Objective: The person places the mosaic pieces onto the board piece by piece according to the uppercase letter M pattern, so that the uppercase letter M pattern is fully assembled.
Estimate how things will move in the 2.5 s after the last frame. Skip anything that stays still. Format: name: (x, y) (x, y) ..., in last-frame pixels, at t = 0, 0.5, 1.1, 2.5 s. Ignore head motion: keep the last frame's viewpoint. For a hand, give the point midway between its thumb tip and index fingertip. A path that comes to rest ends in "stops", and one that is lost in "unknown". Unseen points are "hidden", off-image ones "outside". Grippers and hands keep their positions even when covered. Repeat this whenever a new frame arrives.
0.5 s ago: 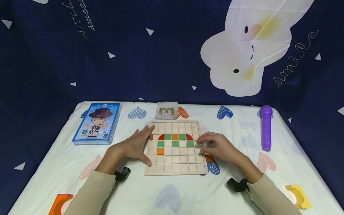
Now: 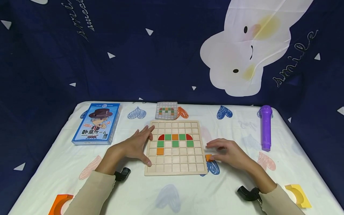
orange square mosaic tile: (209, 158) (209, 158) (209, 158) (192, 151)
right hand: (205, 154) (207, 159) (206, 160) (189, 154)

